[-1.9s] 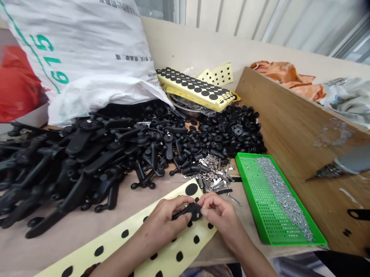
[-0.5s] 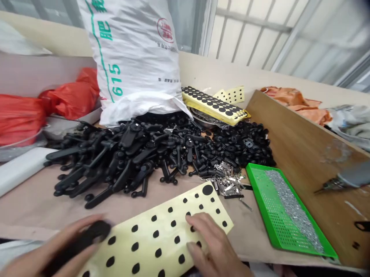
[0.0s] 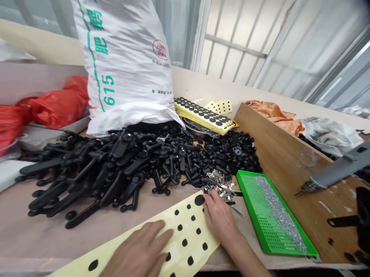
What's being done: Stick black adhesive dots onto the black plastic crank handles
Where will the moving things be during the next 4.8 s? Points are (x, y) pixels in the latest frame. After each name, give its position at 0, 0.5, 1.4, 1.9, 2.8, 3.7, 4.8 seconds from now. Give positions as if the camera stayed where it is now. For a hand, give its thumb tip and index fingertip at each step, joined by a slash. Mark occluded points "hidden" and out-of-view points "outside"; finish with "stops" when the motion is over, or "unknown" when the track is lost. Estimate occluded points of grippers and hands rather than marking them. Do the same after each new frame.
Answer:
black plastic crank handle: hidden hidden hidden hidden (174, 179) (195, 209) (198, 212)
black adhesive dot: (199, 200) (198, 202) (196, 204) (196, 207) (204, 208) (210, 210) (203, 212)
used yellow backing sheet with small dots: (156, 240) (156, 238) (154, 233) (154, 227) (173, 211) stops
left hand: (166, 246)/(179, 233) (183, 214)/(194, 208) (186, 217)/(194, 211) (184, 219)/(194, 215) (166, 183)/(167, 182) (200, 212)/(197, 209) (197, 217)/(207, 206)
right hand: (207, 203)/(202, 200) (207, 205)/(202, 205) (203, 205)/(201, 211) (203, 207)/(200, 214) (212, 206)/(214, 210) (218, 206)/(219, 210) (211, 210)/(214, 213)

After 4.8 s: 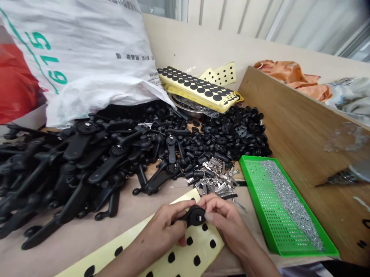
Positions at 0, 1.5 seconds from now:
black plastic crank handle: (190, 217) (181, 224)
black adhesive dot: (197, 215) (189, 222)
left hand: (188, 224)/(202, 206) (187, 221)/(192, 214)
right hand: (205, 216)/(209, 220) (209, 203)/(199, 201)

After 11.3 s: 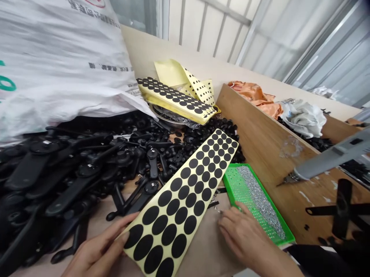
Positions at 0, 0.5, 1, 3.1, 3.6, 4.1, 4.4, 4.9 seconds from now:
full yellow sheet of large black dots: hidden (182, 191) (180, 176) (188, 155) (194, 167) (192, 163) (190, 153) (190, 152)
right hand: (226, 223)/(224, 234) (210, 201)/(199, 199) (214, 222)/(209, 226) (200, 172)/(195, 179) (189, 207)/(180, 197) (194, 182)/(185, 182) (188, 170)/(185, 174) (187, 169)/(183, 171)

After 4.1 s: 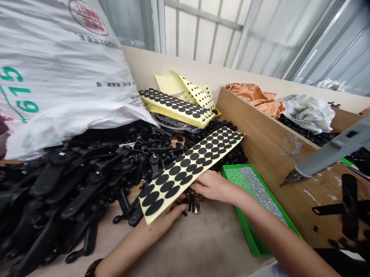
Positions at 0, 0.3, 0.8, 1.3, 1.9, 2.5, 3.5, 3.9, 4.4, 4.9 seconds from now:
full yellow sheet of large black dots: (191, 165) (187, 156) (186, 155) (185, 155) (184, 150) stops
left hand: (184, 206)/(186, 200) (184, 215)/(189, 204) (183, 217)/(190, 215) (187, 211)/(190, 207) (181, 214)/(190, 211) (174, 217)/(184, 220) (178, 203)/(186, 208) (173, 202)/(182, 208) (168, 207)/(182, 207) (176, 225)/(177, 226)
right hand: (193, 184)/(185, 185) (186, 173)/(184, 176) (185, 172)/(182, 174) (185, 171)/(180, 173) (183, 163)/(179, 163) (183, 164)/(179, 164) (183, 165)/(180, 166) stops

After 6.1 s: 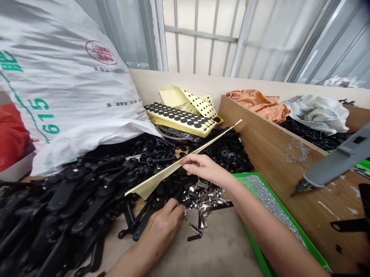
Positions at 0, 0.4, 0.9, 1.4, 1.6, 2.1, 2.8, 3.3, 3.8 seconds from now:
full yellow sheet of large black dots: (183, 160) (182, 160) (182, 162) (175, 154) stops
left hand: (176, 210)/(185, 211) (197, 204)/(199, 209) (191, 217)/(198, 223) (192, 223)/(196, 228) (194, 220)/(200, 225) (193, 245)/(198, 250) (184, 193)/(189, 194) (182, 207)/(188, 209) (174, 182)/(179, 179)
right hand: (184, 167)/(180, 167) (185, 167)/(180, 166) (186, 168)/(182, 168) (184, 168)/(181, 169) (184, 168)/(181, 168) (190, 170)/(186, 171) (197, 197)/(197, 195) (195, 177)/(194, 174) (187, 187)/(191, 184)

